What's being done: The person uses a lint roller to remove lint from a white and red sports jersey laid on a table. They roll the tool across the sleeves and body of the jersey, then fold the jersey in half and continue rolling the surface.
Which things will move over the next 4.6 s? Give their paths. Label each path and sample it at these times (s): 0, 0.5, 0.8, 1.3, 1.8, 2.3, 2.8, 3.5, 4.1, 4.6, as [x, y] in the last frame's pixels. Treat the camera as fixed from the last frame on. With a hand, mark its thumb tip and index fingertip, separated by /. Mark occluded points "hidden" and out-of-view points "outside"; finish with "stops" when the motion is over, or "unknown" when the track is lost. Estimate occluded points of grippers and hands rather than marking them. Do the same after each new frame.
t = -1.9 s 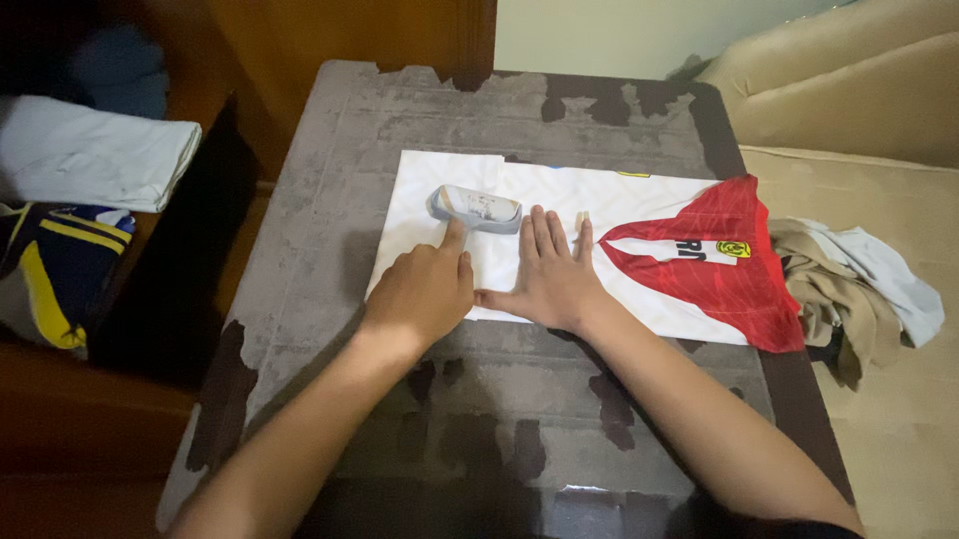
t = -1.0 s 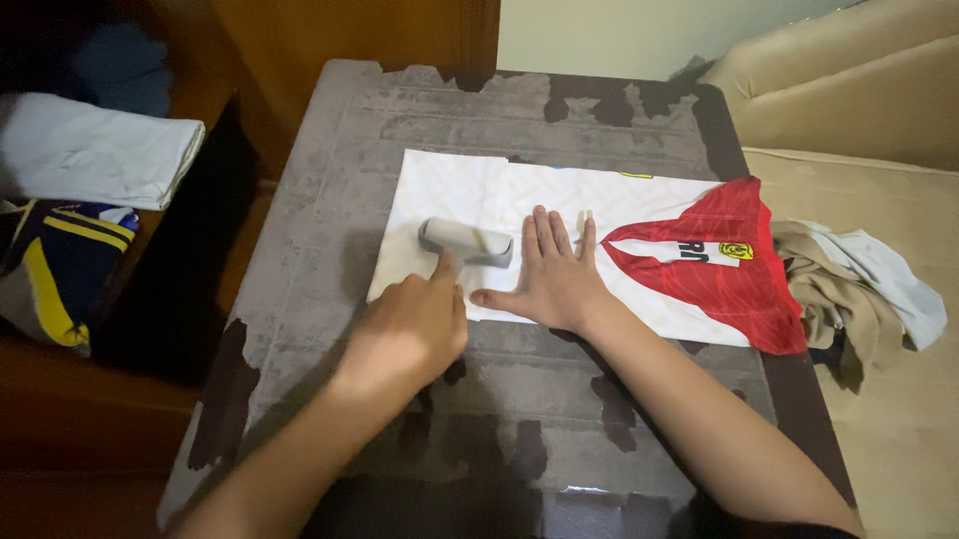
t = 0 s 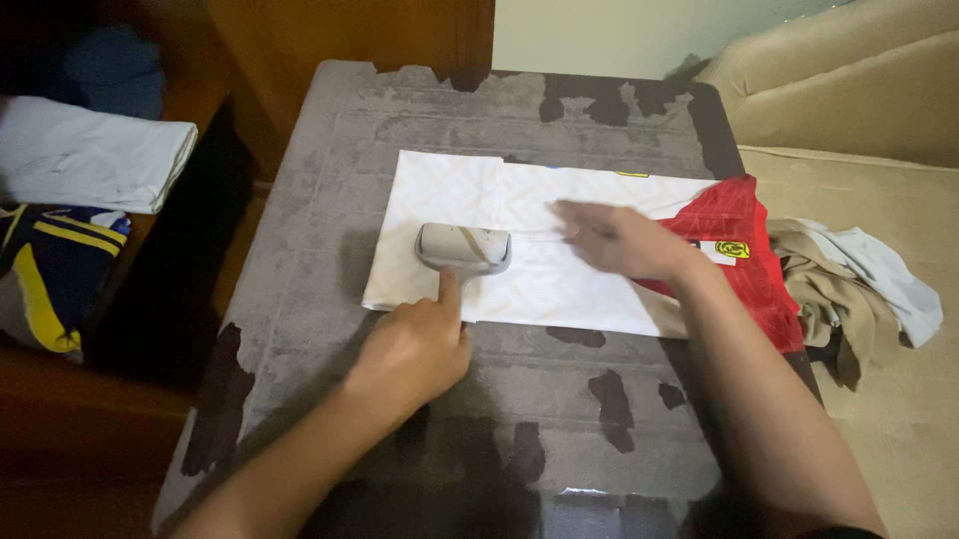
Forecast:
gray lint roller: [462, 253] [463, 252] [463, 252] [463, 252] [469, 214] [396, 203] [391, 227] [384, 253] [393, 209] [395, 209]
white and red sports jersey: [584, 250] [582, 249] [582, 237] [582, 212] stops
left hand: [466, 331]/[439, 270] [410, 170]/[384, 151] [400, 156]/[395, 156] [444, 166]/[418, 169] [457, 269]/[440, 232] [386, 248]/[377, 212] [371, 269]/[371, 237] [357, 293]/[362, 270] [385, 253]/[387, 219] [387, 251]/[380, 224]
right hand: [577, 242]/[564, 207] [670, 188]/[658, 169] [666, 171]/[665, 161] [582, 184]/[582, 159] [525, 227]/[536, 183] [468, 255]/[479, 209] stops

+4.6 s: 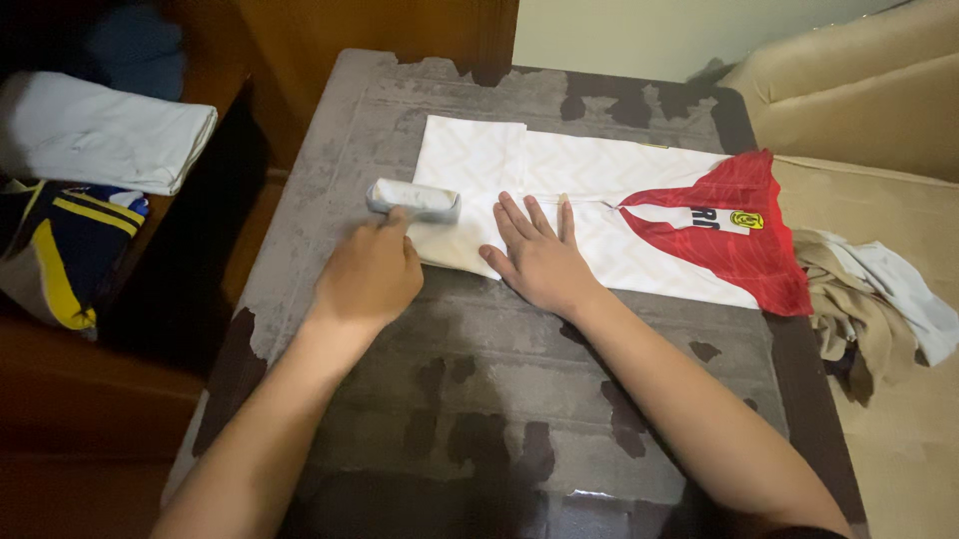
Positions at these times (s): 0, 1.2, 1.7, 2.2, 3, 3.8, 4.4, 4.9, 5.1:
gray lint roller: [412, 202] [439, 211] [429, 245] [428, 251] [440, 216] [470, 195] [478, 211] [469, 240] [465, 250]
left hand: [404, 243]/[398, 216] [439, 262]/[426, 218] [422, 295]/[409, 250] [417, 298]/[406, 257] [436, 263]/[422, 224] [464, 250]/[449, 206] [471, 267]/[458, 226] [459, 298]/[449, 253] [454, 303]/[450, 251]
right hand: [485, 252]/[501, 206] [491, 256]/[512, 204] [497, 252]/[512, 204] [497, 251]/[512, 204] [497, 254]/[512, 205] [537, 224]/[539, 188] [552, 225]/[541, 183] [550, 229]/[513, 193] [551, 229]/[514, 192]

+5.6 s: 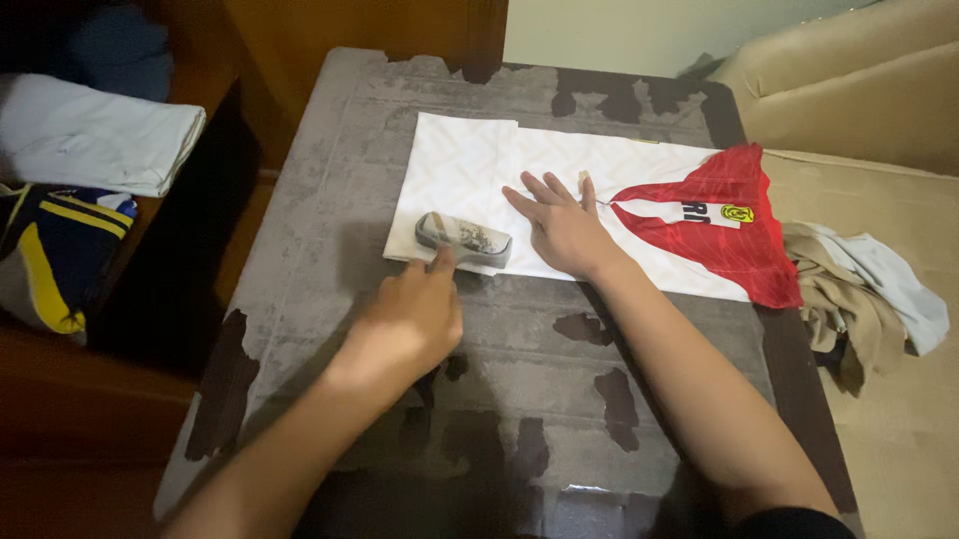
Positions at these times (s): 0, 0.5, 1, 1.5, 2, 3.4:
gray lint roller: [462, 241] [464, 232] [467, 212] [470, 198] [472, 205] [325, 154]
left hand: [448, 297]/[441, 250] [454, 287]/[444, 249] [464, 263]/[451, 225] [466, 258]/[453, 212] [462, 249]/[450, 209] [404, 219]/[376, 222]
right hand: [544, 224]/[506, 191] [543, 225]/[505, 190] [550, 210]/[537, 170] [545, 213]/[532, 173] [541, 207]/[531, 173] [439, 162]/[454, 152]

